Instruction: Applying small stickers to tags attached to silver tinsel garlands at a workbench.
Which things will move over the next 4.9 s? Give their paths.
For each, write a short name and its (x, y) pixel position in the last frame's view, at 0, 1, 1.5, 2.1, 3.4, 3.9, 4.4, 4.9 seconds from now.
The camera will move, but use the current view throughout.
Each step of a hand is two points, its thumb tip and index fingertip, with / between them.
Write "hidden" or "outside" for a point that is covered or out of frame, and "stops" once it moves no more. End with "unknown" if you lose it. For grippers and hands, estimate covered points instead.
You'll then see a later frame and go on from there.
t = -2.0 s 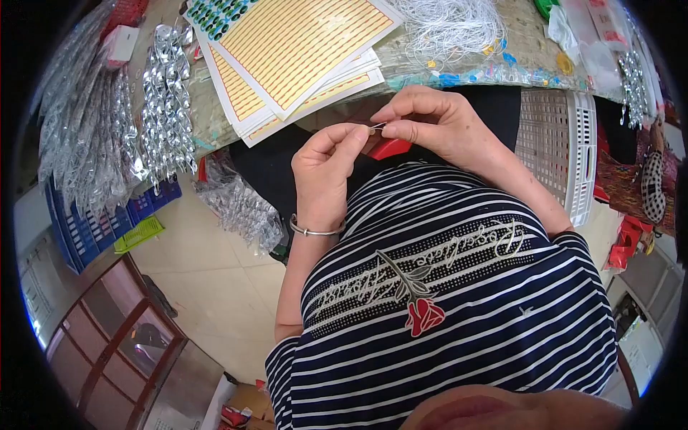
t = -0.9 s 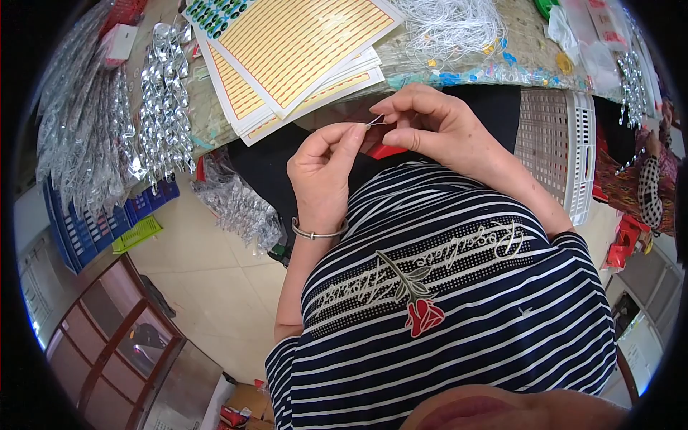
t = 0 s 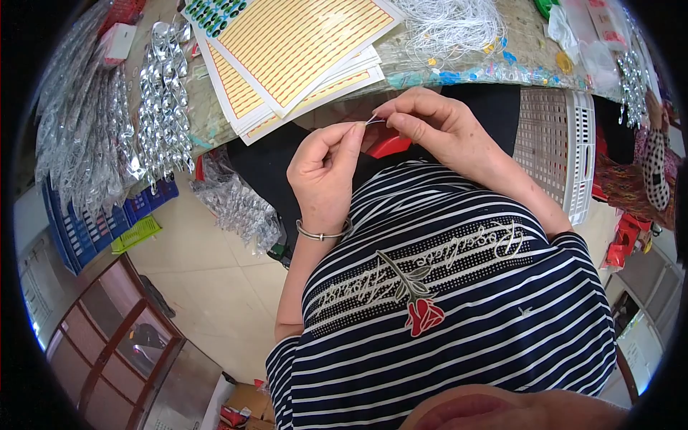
short white string: (373, 120) (382, 126) (383, 128) (385, 130) (385, 120) (371, 123) (367, 120) (376, 130)
left hand: (358, 132)/(356, 125) (371, 140)/(369, 132) (366, 140)/(364, 132) (371, 141)/(368, 132) (362, 141)/(362, 133) (367, 136)/(370, 129) (365, 135)/(371, 133) (375, 140)/(375, 144)
right hand: (393, 122)/(381, 117) (397, 121)/(393, 122) (394, 142)/(378, 116) (395, 140)/(385, 121) (410, 103)/(412, 110) (389, 130)/(381, 125) (389, 138)/(386, 131) (383, 127)/(383, 129)

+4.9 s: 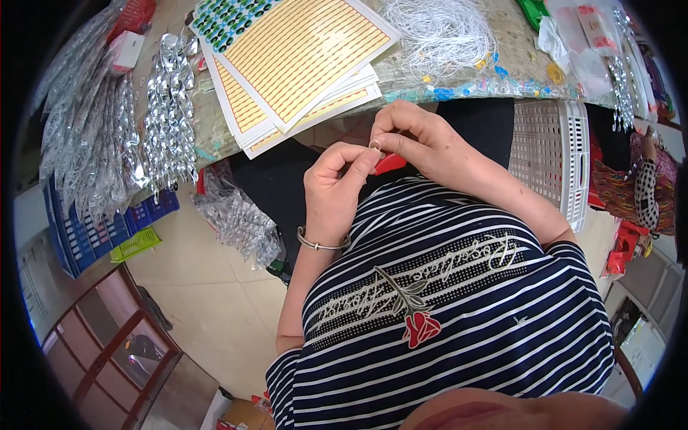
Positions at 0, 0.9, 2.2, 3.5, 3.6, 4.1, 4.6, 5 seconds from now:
short white string: (375, 145) (369, 144) (371, 142) (377, 146) (376, 145) (375, 146) (371, 146) (369, 162)
left hand: (374, 155)/(374, 159) (371, 158)/(371, 153) (368, 158)/(371, 153) (374, 155)/(376, 147) (373, 153)/(374, 146) (364, 158)/(365, 149) (367, 157)/(368, 150) (364, 169)/(367, 165)
right hand: (382, 142)/(381, 144) (386, 147)/(382, 141) (377, 148)/(379, 146) (383, 142)/(379, 139) (383, 143)/(379, 140) (384, 137)/(381, 138) (379, 156)/(365, 133) (379, 166)/(377, 161)

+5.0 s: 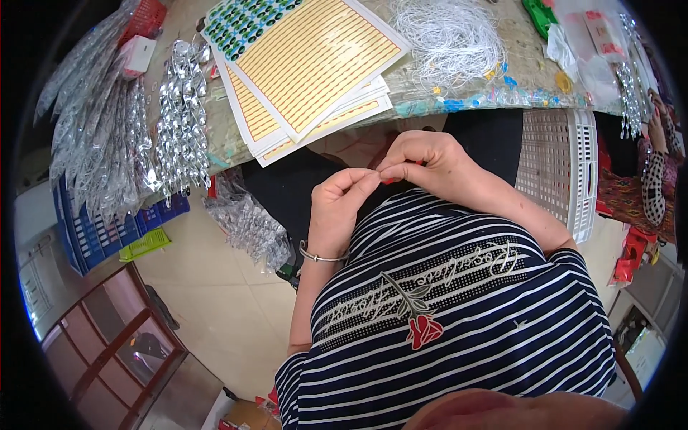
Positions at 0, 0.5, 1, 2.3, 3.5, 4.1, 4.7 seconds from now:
short white string: (380, 172) (396, 172) (401, 158) hidden hidden hidden hidden
twisted silver strip: hidden (298, 276) (300, 267) (163, 91) hidden hidden hidden
twisted silver strip: hidden hidden hidden hidden outside (281, 147) (336, 166)
left hand: (374, 179)/(377, 175) (379, 192)/(380, 189) (378, 193)/(381, 183) (167, 116)/(159, 107) (252, 156)/(245, 140) (258, 98)/(274, 89) (339, 181)/(348, 171)
right hand: (389, 177)/(387, 172) (415, 164)/(418, 161) (426, 126)/(431, 131) (415, 114)/(406, 119) outside (424, 131)/(412, 132) (428, 15)/(424, 7)

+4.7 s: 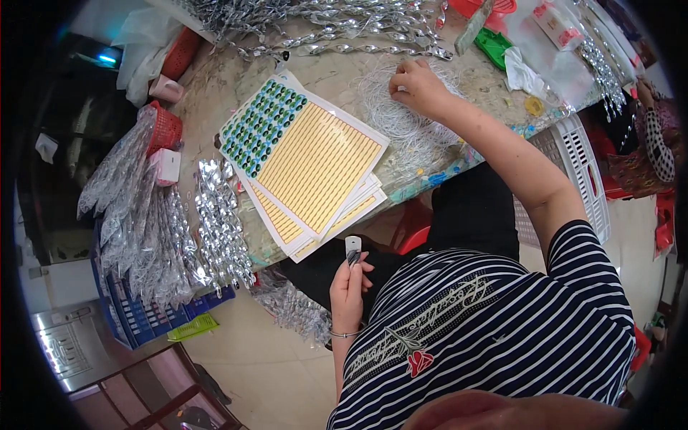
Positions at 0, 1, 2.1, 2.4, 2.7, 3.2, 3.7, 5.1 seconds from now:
twisted silver strip: (354, 254) (380, 257) (372, 243) (340, 250) (314, 252) (332, 268) (335, 285) (340, 197)
short white string: hidden (438, 121) (424, 233) (405, 235) (385, 227) (380, 221) (359, 262) (340, 180)
left hand: (358, 265)/(365, 255) (383, 275)/(383, 259) (387, 257)/(386, 252) (361, 260)/(361, 260) (339, 259)/(340, 256) (349, 277)/(350, 273) (348, 293)/(347, 285) (351, 214)/(340, 188)
right hand: (399, 96)/(393, 89) (448, 126)/(445, 125) (455, 214)/(454, 212) (446, 213)/(443, 211) (433, 203)/(426, 189) (359, 280)/(357, 274) (365, 255)/(367, 258) (358, 180)/(359, 174)

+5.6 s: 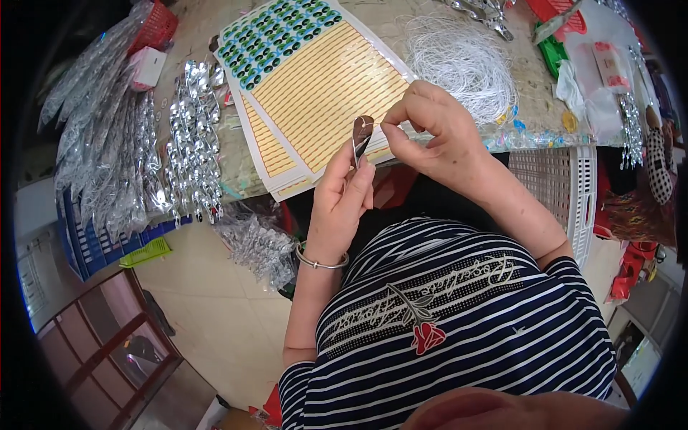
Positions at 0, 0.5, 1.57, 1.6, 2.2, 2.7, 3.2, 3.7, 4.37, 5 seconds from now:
twisted silver strip: (361, 140) (374, 154) (380, 164) (380, 165) (376, 193) (356, 224) (319, 202) (284, 223) (309, 302) (305, 288)
short white string: (372, 125) (380, 135) (386, 143) (386, 144) (387, 176) (350, 210) (366, 178) (357, 179) (384, 220) (383, 202)
left hand: (368, 164)/(364, 135) (382, 180)/(368, 134) (372, 190)/(377, 152) (372, 192)/(377, 155) (369, 187)/(376, 178) (353, 218)/(354, 211) (307, 196)/(312, 194) (274, 195)/(283, 196) (366, 221)/(370, 215) (371, 221)/(375, 215)
right hand: (391, 129)/(396, 124) (390, 142)/(391, 132) (391, 136)/(393, 136) (390, 135)/(392, 137) (366, 168)/(372, 170) (353, 203)/(355, 196) (413, 170)/(407, 170) (436, 154)/(435, 154) (412, 210)/(410, 206) (392, 187)/(393, 187)

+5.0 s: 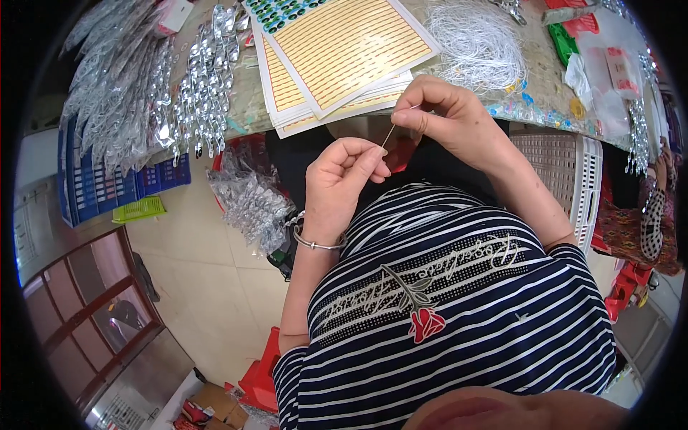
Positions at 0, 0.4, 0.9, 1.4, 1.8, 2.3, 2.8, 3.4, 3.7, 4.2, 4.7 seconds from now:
twisted silver strip: (296, 218) (295, 207) (290, 209) (290, 204) (294, 205) stops
short white string: (389, 133) (390, 131) (375, 137) (379, 125) (387, 134) (377, 142) (381, 128) (391, 142) (386, 133) (379, 134) (388, 135)
left hand: (375, 153)/(379, 150) (374, 154)/(378, 154) (364, 140)/(372, 139) (370, 143)/(375, 142) (378, 146)/(384, 145) (386, 148)/(389, 146) (375, 140)/(379, 134) (377, 145)/(382, 140) (375, 143)/(380, 136) (367, 137)/(372, 129) (382, 143)/(382, 136)
right hand: (400, 117)/(400, 119) (401, 106)/(398, 109) (377, 128)/(380, 130) (391, 116)/(385, 118) (391, 120)/(386, 126) (387, 141)/(386, 132) (392, 120)/(389, 123) (392, 130)/(386, 132) (394, 126)/(390, 128) (394, 133)/(390, 132) (397, 130)/(396, 131)

